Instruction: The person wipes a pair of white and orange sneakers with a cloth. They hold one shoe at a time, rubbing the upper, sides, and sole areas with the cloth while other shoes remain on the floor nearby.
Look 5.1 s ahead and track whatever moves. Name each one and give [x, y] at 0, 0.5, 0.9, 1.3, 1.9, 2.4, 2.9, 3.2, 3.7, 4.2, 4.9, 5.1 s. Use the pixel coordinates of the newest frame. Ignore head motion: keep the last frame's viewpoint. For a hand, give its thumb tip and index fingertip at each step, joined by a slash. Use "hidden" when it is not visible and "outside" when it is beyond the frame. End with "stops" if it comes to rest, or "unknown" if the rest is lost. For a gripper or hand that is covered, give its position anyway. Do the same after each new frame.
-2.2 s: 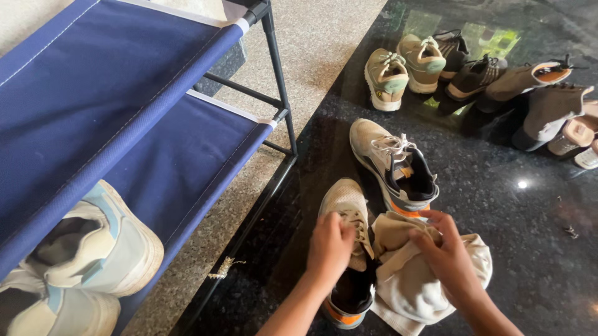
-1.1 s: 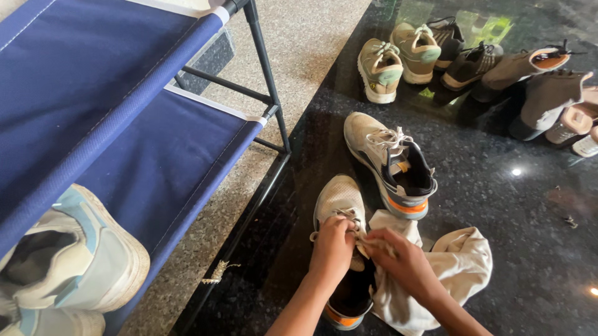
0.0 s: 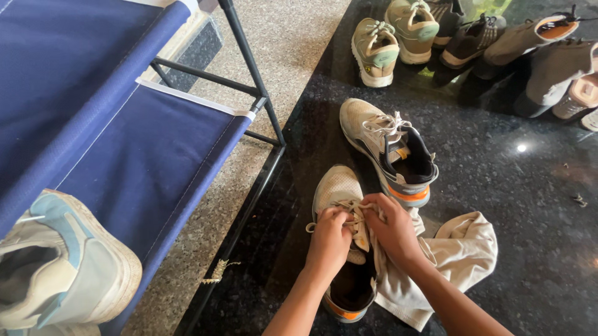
off-white cloth: [434, 264] [432, 265] [429, 269] [430, 270] [428, 267] [429, 267] [428, 270] [436, 247] [498, 233] [492, 259] [565, 228] [504, 208]
left hand: [345, 226]/[349, 218] [347, 226]/[350, 219] [348, 228]/[351, 221] [348, 226]/[348, 219] [357, 226]/[346, 227] [353, 224]/[344, 216] [355, 224]/[345, 216] [426, 272]/[403, 214] [474, 299]/[438, 250] [474, 274]/[465, 265] [533, 265]/[483, 179] [488, 204]/[484, 202]
right hand: [366, 211]/[367, 200] [367, 248]/[362, 235] [369, 255]/[365, 243] [376, 254]/[373, 243] [367, 244]/[365, 233] [365, 260]/[365, 248] [379, 227]/[376, 209] [453, 213]/[444, 179] [584, 194]/[584, 149] [543, 207]/[546, 177] outside [569, 223]/[595, 106]

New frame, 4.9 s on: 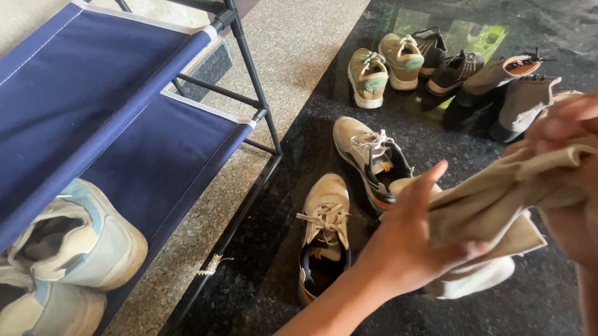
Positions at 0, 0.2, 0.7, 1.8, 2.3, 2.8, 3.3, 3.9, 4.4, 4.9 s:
white and orange sneaker: [325, 239] [325, 239] [325, 239] [326, 243] [327, 244] [319, 245] [316, 242] [307, 247] stops
off-white cloth: [491, 213] [449, 198] [460, 210] [443, 253] [451, 274] [444, 262] [432, 261] [428, 261] [426, 261] [431, 262]
left hand: [471, 244]/[438, 178] [438, 196]/[440, 198] [382, 218]/[378, 218] [350, 246]/[326, 216] [334, 238]/[320, 221] [311, 237]/[304, 231] [308, 228]/[300, 223] [298, 223]/[294, 230] stops
right hand: [586, 151]/[554, 135] [487, 205]/[506, 121] [487, 202]/[482, 191] [368, 273]/[371, 266] [374, 303]/[370, 284] [329, 248]/[335, 215] [323, 299]/[322, 288] [311, 252]/[313, 235] [317, 223]/[319, 211] [316, 231]/[318, 220]

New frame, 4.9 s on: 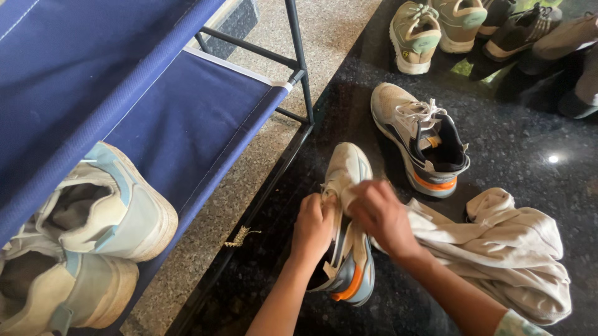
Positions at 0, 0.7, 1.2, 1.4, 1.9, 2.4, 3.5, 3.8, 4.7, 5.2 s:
off-white cloth: [491, 250] [486, 250] [488, 251] [488, 250] [489, 248] [484, 242] [479, 244] [479, 233] [471, 228] [470, 229]
right hand: [352, 209]/[354, 197] [355, 215]/[354, 197] [357, 239]/[355, 223] [354, 252]/[352, 233] [353, 247]/[352, 228] [360, 188]/[360, 175] [344, 229]/[344, 214] [356, 177]/[357, 166] [350, 206]/[346, 189] [357, 183]/[356, 169]

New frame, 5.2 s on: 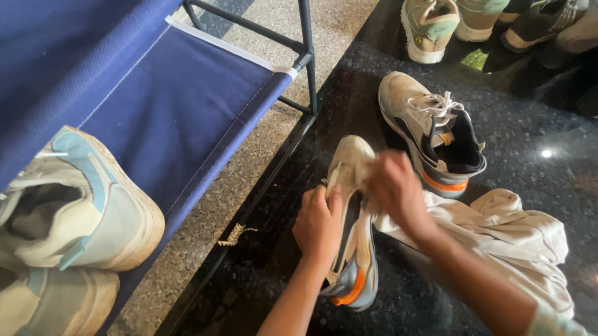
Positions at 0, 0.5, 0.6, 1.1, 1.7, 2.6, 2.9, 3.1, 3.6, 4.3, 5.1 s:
white and orange sneaker: [350, 224] [354, 226] [353, 227] [352, 228] [361, 237] [397, 249] [401, 247] [417, 242] [421, 238] [416, 227] [387, 208]
off-white cloth: [495, 243] [501, 242] [504, 249] [503, 260] [505, 275] [562, 293] [551, 292] [557, 296] outside outside [574, 307]
left hand: [340, 190]/[330, 196] [341, 189]/[330, 191] [341, 190]/[330, 193] [339, 191]/[328, 197] [360, 259]/[327, 224] [432, 270]/[410, 262] [420, 240]/[407, 247] [416, 225]/[402, 223] [469, 246]/[442, 214] [414, 195]/[401, 182] [369, 191]/[374, 191]
right hand: [367, 185]/[367, 170] [371, 154]/[373, 139] [370, 198]/[371, 182] [374, 237]/[368, 218] [382, 286]/[377, 264] [432, 239]/[425, 214] [491, 242]/[487, 209] [515, 233]/[505, 211] [525, 261]/[516, 225] [464, 213]/[477, 176] [407, 247]/[418, 216]

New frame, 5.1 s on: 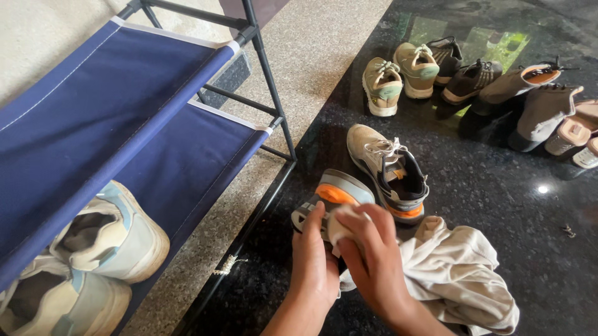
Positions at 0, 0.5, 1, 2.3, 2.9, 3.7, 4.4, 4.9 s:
white and orange sneaker: [335, 219] [332, 219] [315, 228] [316, 229] [317, 216] [330, 273] [334, 276] [338, 281]
off-white cloth: [447, 273] [446, 277] [448, 279] [443, 280] [440, 276] [435, 276] [437, 277] [463, 277]
left hand: [318, 207]/[327, 209] [306, 206]/[325, 207] [301, 209]/[306, 207] [306, 200]/[330, 217] [352, 244]/[331, 241] [331, 244]/[323, 247] [329, 247]/[320, 235] [337, 245]/[324, 253]
right hand: [346, 245]/[347, 220] [336, 247]/[335, 221] [358, 265]/[352, 238] [359, 262]/[370, 245] [353, 267]/[362, 245] [361, 295]/[356, 269] [363, 288]/[359, 268] [451, 277]/[438, 257]

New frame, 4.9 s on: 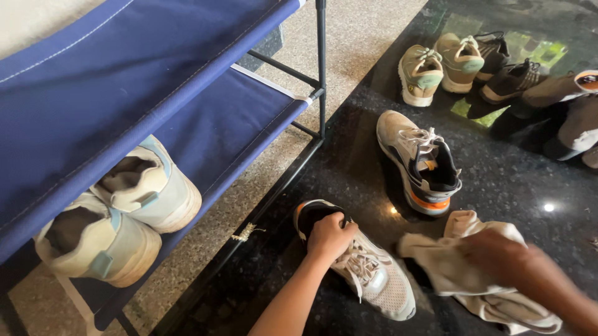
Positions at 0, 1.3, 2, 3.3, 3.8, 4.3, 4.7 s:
white and orange sneaker: [355, 259] [351, 254] [352, 254] [352, 254] [344, 236] [335, 239] [332, 234]
off-white cloth: [481, 271] [477, 262] [476, 264] [482, 266] [480, 261] [473, 259] [471, 252]
left hand: [357, 224]/[343, 231] [350, 220]/[342, 211] [351, 220]/[344, 216] [360, 233]/[340, 211] [341, 225]/[323, 200] [332, 211]/[313, 214] [325, 210]/[316, 215]
right hand: [468, 269]/[457, 249] [402, 274]/[406, 261] [396, 262]/[396, 245] [408, 283]/[411, 271] [407, 245]/[407, 235] [372, 261]/[372, 240] [342, 214]/[340, 201]

